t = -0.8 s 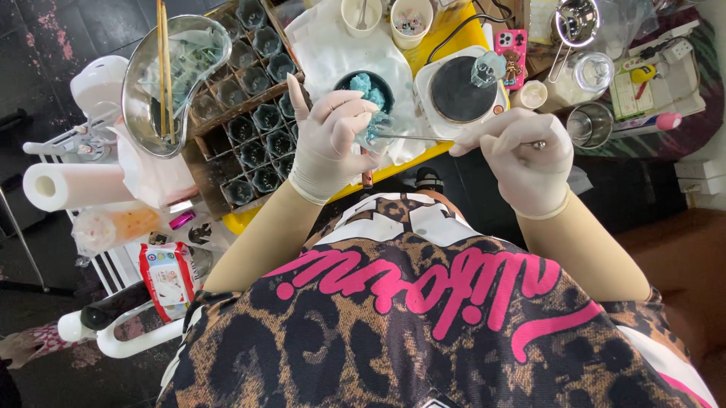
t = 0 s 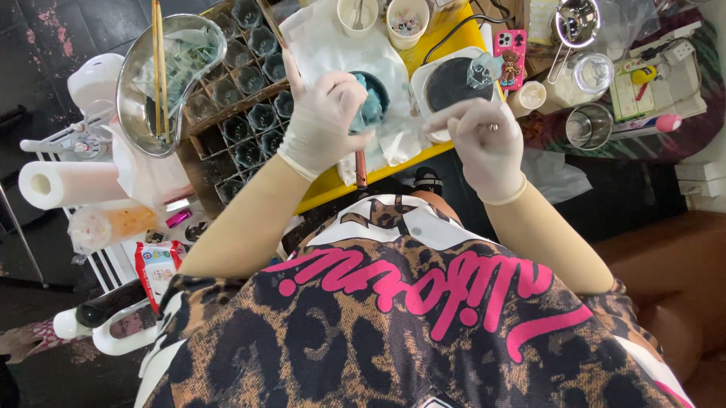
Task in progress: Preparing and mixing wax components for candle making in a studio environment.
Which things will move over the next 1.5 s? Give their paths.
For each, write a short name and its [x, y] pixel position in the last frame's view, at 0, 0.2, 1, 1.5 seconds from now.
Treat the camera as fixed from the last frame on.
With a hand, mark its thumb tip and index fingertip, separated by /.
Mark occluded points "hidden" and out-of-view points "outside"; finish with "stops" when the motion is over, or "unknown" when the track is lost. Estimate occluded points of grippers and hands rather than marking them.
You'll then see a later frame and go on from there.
thin metal stirring spoon: [429, 122] [419, 111] [418, 108] [407, 117]
left hand: [370, 130]/[360, 98] [354, 121]/[343, 79] [347, 94]/[366, 72] [341, 101]/[363, 73]
right hand: [452, 120]/[459, 135] [443, 112]/[456, 111] [439, 114]/[449, 115] [428, 126]/[438, 129]

